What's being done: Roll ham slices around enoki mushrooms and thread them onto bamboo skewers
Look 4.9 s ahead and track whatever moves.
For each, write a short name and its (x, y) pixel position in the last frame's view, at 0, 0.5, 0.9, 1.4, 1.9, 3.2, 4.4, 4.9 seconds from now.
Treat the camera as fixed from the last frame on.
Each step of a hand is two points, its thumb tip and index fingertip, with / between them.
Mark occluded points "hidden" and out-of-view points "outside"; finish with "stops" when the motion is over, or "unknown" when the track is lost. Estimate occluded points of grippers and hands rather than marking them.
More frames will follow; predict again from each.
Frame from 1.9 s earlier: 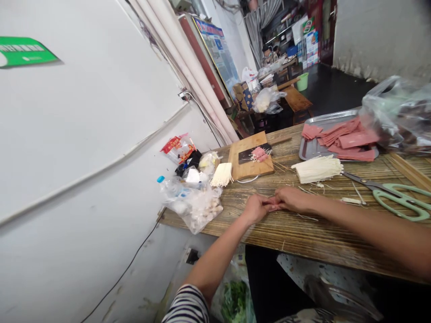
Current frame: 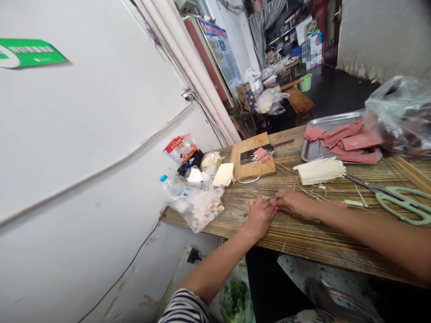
ham roll with enoki filling: (274, 205) (273, 204) (273, 204) (273, 203) (272, 203) (273, 201) (276, 197) (277, 195)
left hand: (277, 210)/(276, 210) (277, 206)/(275, 206) (276, 207)/(274, 205) (277, 206)/(277, 205) (278, 203)/(277, 205) (277, 199)/(278, 201) (278, 199)/(279, 198) (280, 197)/(284, 196)
right hand: (273, 208)/(279, 212) (272, 207)/(275, 208) (272, 207)/(274, 206) (272, 206)/(275, 207) (272, 204)/(274, 204) (277, 203)/(279, 204) (276, 197)/(279, 200) (360, 220)/(350, 217)

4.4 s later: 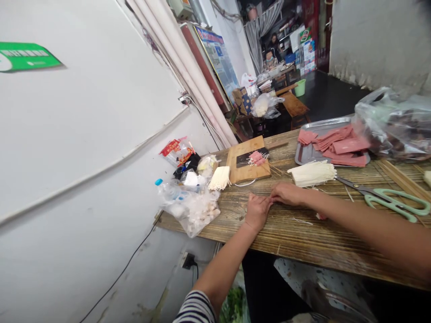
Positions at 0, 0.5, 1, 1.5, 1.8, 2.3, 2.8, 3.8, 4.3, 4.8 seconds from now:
bamboo skewer with ham roll: (322, 216) (322, 216) (308, 218) (295, 217) (292, 216) (291, 216) (289, 215) (284, 210) (279, 207) (274, 201)
right hand: (270, 200)/(273, 203) (349, 221)/(340, 218) (336, 226)/(331, 229) (320, 226)/(319, 232) (316, 225)/(315, 232) (315, 225)/(315, 234) (313, 226)/(311, 234) (304, 220)/(302, 228) (298, 215)/(299, 224) (290, 208)/(291, 216)

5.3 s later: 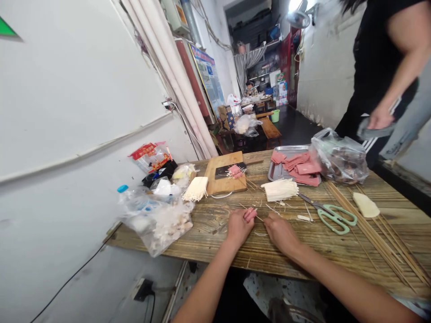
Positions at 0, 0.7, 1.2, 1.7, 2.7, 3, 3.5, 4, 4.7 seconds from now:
ham roll with enoki filling: (262, 214) (291, 220) stops
bamboo skewer with ham roll: (251, 216) (298, 225) stops
pink ham slice: hidden hidden hidden (308, 168) (249, 232) stops
right hand: (267, 222)/(267, 230) (326, 216)/(323, 220) (312, 181)/(310, 182) (311, 161)/(310, 164) unknown

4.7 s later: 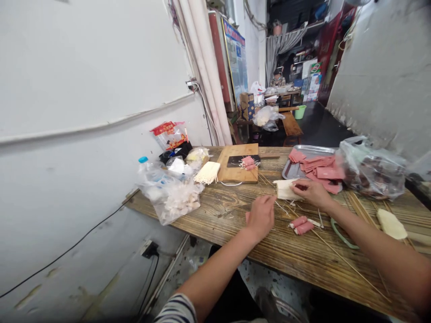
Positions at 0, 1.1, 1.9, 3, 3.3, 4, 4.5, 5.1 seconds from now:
small bunch of enoki strands: hidden hidden hidden hidden (279, 198) (270, 201) (255, 210) (256, 222)
left hand: (271, 206)/(278, 196) (297, 192)/(294, 201) (277, 194)/(277, 185) (282, 200)/(275, 208) (281, 198)/(278, 205) (268, 202)/(275, 200) (255, 212)/(260, 212) (254, 224)/(256, 228)
right hand: (291, 187)/(291, 190) (300, 193)/(294, 189) (310, 183)/(308, 187) (283, 201)/(284, 201) (275, 198)/(288, 206) (266, 200)/(272, 204) (254, 209)/(257, 213) (255, 221)/(254, 226)

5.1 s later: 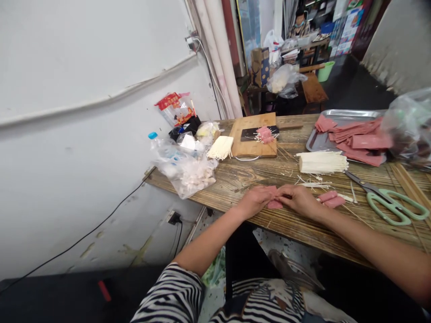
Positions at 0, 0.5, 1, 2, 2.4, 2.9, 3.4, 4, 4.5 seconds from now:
left hand: (276, 199)/(277, 203) (271, 200)/(275, 203) (278, 212)/(275, 207) (272, 197)/(274, 197) (275, 200)/(277, 199) (275, 199)/(273, 203) (276, 204)/(276, 202) (276, 199)/(271, 204) (275, 198)/(275, 199)

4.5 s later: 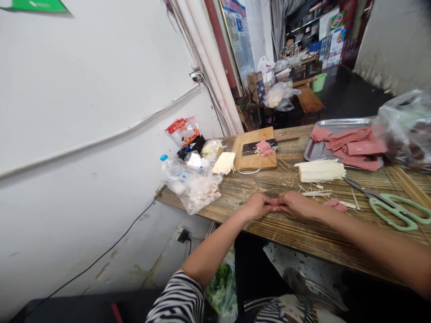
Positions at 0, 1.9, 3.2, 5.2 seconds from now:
pink ham slice: (275, 205) (275, 205) (273, 203) (274, 196)
left hand: (278, 209)/(278, 210) (277, 208)/(276, 205) (277, 205)/(276, 205) (275, 199)/(278, 197)

